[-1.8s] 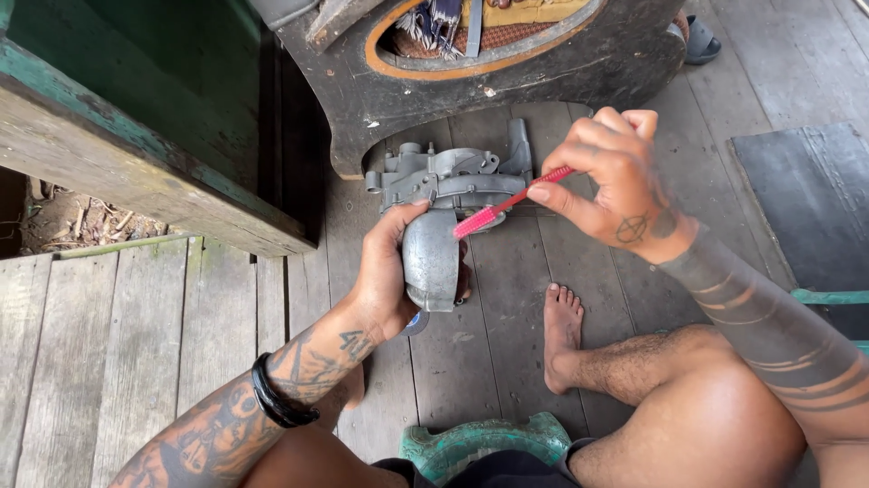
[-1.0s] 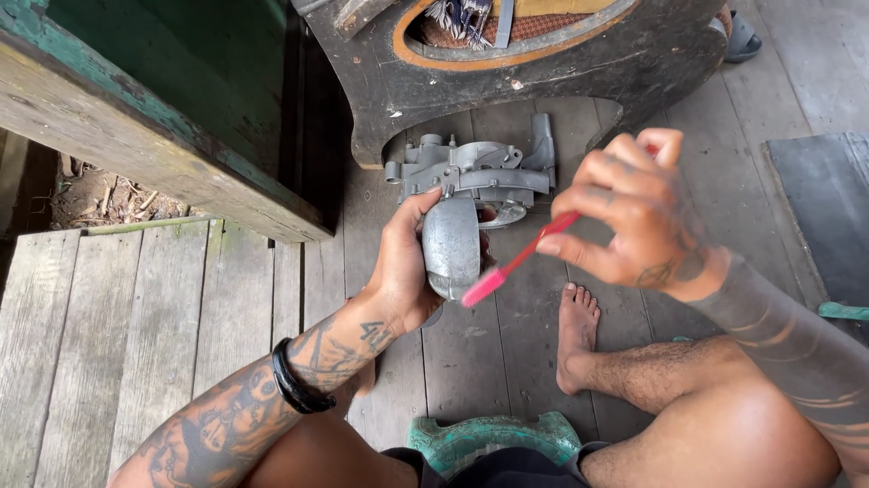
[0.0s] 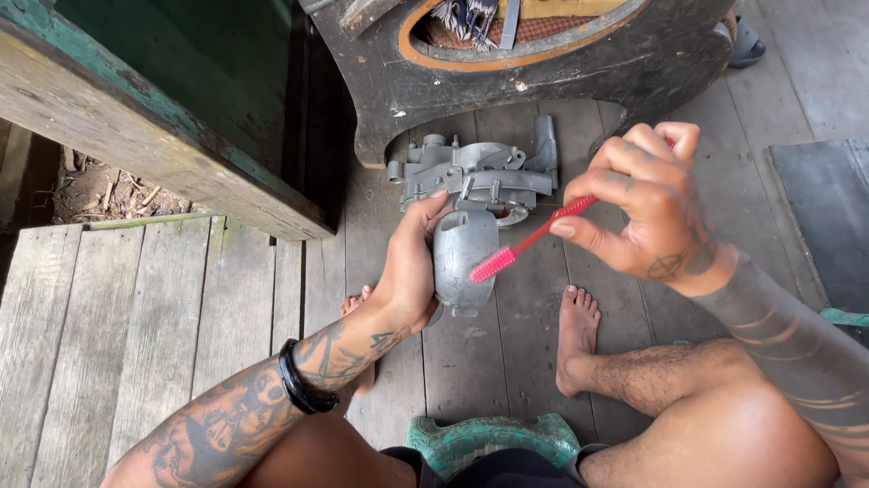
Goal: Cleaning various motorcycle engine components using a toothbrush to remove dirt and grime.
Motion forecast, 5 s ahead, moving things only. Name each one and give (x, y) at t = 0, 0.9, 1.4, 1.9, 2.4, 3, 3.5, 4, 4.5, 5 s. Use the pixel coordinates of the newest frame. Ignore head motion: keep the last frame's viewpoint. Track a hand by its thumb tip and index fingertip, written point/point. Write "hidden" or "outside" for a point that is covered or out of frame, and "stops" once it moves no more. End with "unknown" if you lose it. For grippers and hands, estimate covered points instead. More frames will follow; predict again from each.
red and pink toothbrush: (559, 218) (555, 176) (561, 162) (551, 177) (584, 144) (609, 140) (594, 175) (600, 175) (606, 160) (595, 181)
rounded metal gear selector housing with spring: (466, 258) (464, 257) (446, 248) (463, 258) (489, 274) (473, 261) (480, 274) (485, 280) (483, 273) (499, 296)
left hand: (434, 195)/(498, 206) (444, 188)/(486, 211) (430, 177)/(475, 207) (463, 203)/(482, 221) (484, 228)/(519, 240) (453, 208)/(500, 202) (473, 236)/(510, 226) (478, 243)/(517, 230) (477, 230)/(511, 219) (499, 271)/(524, 254)
right hand: (549, 229)/(569, 205) (552, 170)/(578, 170) (554, 160)/(579, 168) (543, 175)/(569, 177) (584, 139)/(604, 151) (605, 139)/(625, 140) (591, 178)/(608, 178) (598, 178)/(611, 178) (600, 164)/(619, 158) (595, 176)/(613, 189)

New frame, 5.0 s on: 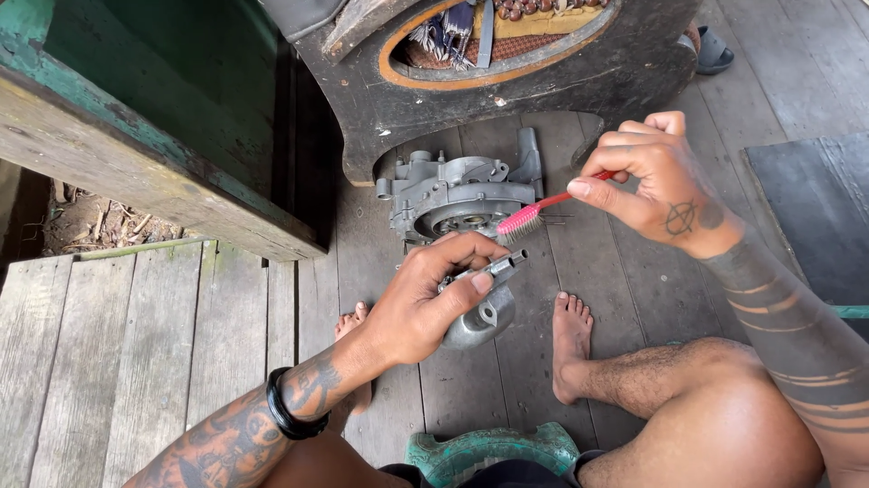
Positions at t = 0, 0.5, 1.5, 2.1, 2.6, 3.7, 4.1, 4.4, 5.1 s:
red and pink toothbrush: (573, 192) (569, 219) (569, 221) (592, 170) (566, 165) (570, 188) (569, 172) (567, 180) (551, 219)
rounded metal gear selector housing with spring: (482, 309) (480, 330) (481, 332) (462, 291) (443, 271) (443, 282) (441, 272) (443, 270) (433, 254)
left hand: (481, 285)/(505, 267) (487, 304)/(507, 287) (490, 304)/(513, 291) (446, 247)/(490, 246) (408, 215)/(466, 220) (417, 215)/(474, 221) (412, 206)/(480, 229) (416, 205)/(478, 227) (384, 188)/(456, 203)
right hand: (572, 188)/(591, 199) (572, 212)/(587, 222) (568, 223)/(577, 223) (590, 175)/(598, 171) (564, 167)/(578, 165) (573, 197)/(578, 186) (569, 175)/(584, 171) (565, 189)/(580, 175) (554, 224)/(564, 211)

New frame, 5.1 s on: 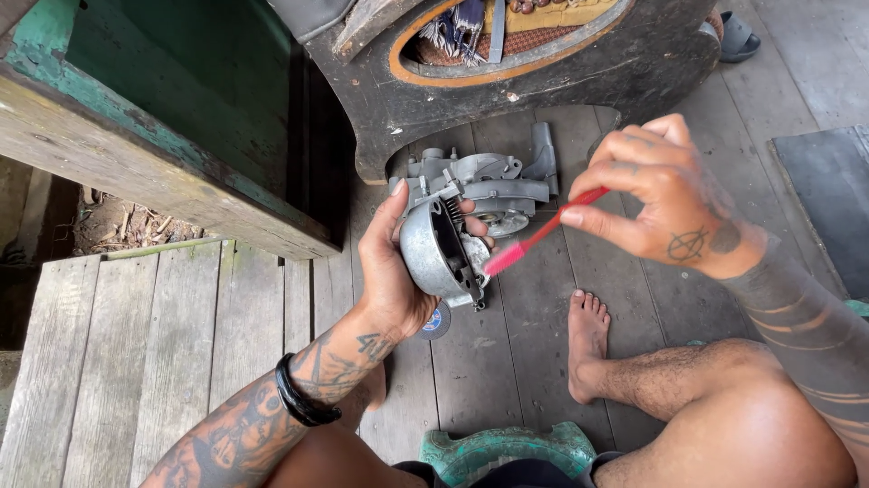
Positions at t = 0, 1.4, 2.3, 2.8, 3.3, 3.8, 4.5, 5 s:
red and pink toothbrush: (562, 216) (577, 201) (577, 195) (570, 204) (568, 220) (577, 204) (567, 223) (580, 202)
rounded metal gear selector housing with spring: (443, 252) (455, 269) (463, 270) stops
left hand: (393, 186)/(466, 201) (419, 205)/(487, 227) (436, 212)/(479, 225) (431, 208)/(486, 218) (434, 211)/(490, 221) stops
right hand: (566, 220)/(576, 207) (582, 207)/(593, 194) (582, 199)/(595, 182) (574, 208)/(589, 192) (576, 220)/(587, 205) (585, 207)/(599, 187) (574, 226)/(588, 209) (586, 204)/(604, 184)

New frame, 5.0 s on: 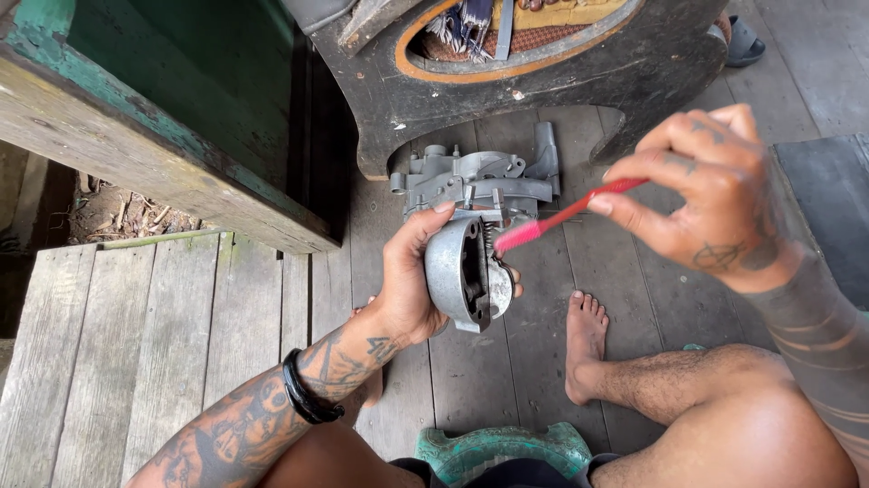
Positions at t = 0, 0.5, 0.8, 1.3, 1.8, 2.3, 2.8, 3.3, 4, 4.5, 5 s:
red and pink toothbrush: (588, 201) (592, 199) (590, 207) (592, 207) (592, 204) (588, 209) (591, 211) (582, 214) (580, 220) (585, 205) (569, 248)
right hand: (594, 203)/(613, 183) (600, 205)/(617, 182) (598, 213)/(614, 191) (599, 213)/(618, 189) (599, 211)/(616, 184) (599, 204)/(617, 191) (602, 208)/(620, 191) (592, 218)/(612, 195) (588, 220)/(608, 201) (592, 204)/(613, 184) (577, 251)/(587, 226)

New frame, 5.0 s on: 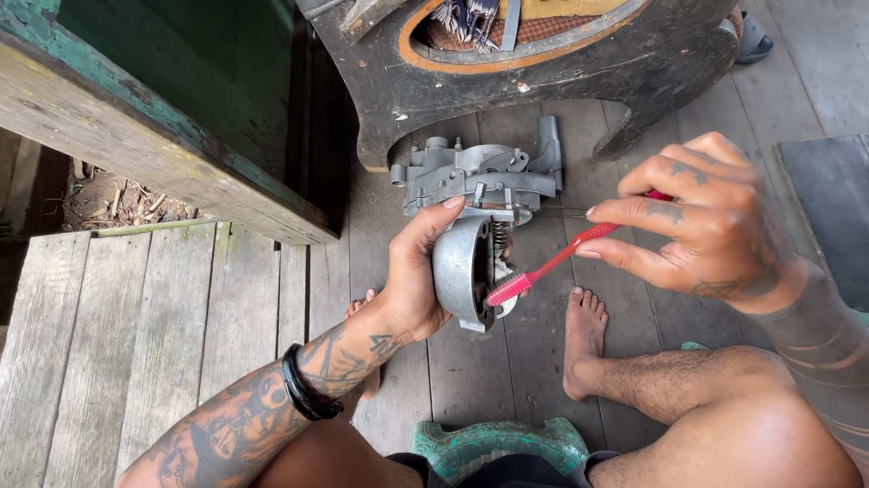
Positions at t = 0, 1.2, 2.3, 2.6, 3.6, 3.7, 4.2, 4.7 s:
red and pink toothbrush: (576, 244) (575, 236) (594, 163) (601, 141) (509, 218) (506, 203) (514, 217) (518, 239)
rounded metal gear selector housing with spring: (471, 270) (471, 269) (490, 280) (484, 250) (447, 248) (440, 248) (459, 242) (462, 266)
left hand: (449, 203)/(495, 214) (434, 191)/(499, 212) (462, 208)/(519, 226) (436, 185)/(504, 194) (390, 189)/(432, 184) (385, 194)/(437, 186) (324, 223)/(436, 183) (340, 236)/(449, 206)
right hand: (584, 248)/(594, 222) (577, 235)/(605, 216) (593, 201)/(552, 184) (582, 184)/(547, 175) (499, 270)/(479, 203) (490, 262)/(477, 195) (441, 295)/(475, 206) (439, 316)/(485, 227)

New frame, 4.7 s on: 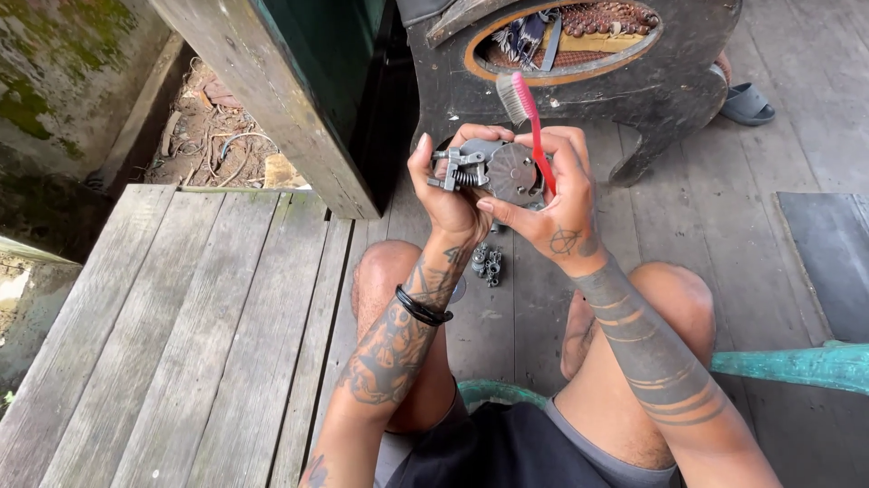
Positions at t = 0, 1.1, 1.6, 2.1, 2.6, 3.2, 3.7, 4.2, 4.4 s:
red and pink toothbrush: (538, 146) (516, 161) (543, 139) (572, 110) (571, 112) (572, 110) (580, 110) (575, 178) (548, 244)
rounded metal gear selector housing with spring: (497, 171) (480, 174) (489, 168) (511, 153) (510, 159) (518, 159) (539, 186) (487, 168) (479, 212)
left hand: (419, 141)/(493, 135) (405, 143)/(471, 136) (416, 132)/(482, 131) (498, 171)/(473, 121) (482, 163)/(476, 118) (446, 155)/(494, 129) (480, 146)/(542, 148) (458, 166)/(474, 144) (453, 216)/(476, 173)
right hand: (477, 199)/(517, 139) (466, 205)/(508, 144) (491, 186)/(512, 144) (532, 142)/(540, 141) (531, 149)/(542, 141) (534, 138)/(532, 134) (539, 161)/(543, 129) (586, 193)/(565, 190) (568, 241)/(558, 224)

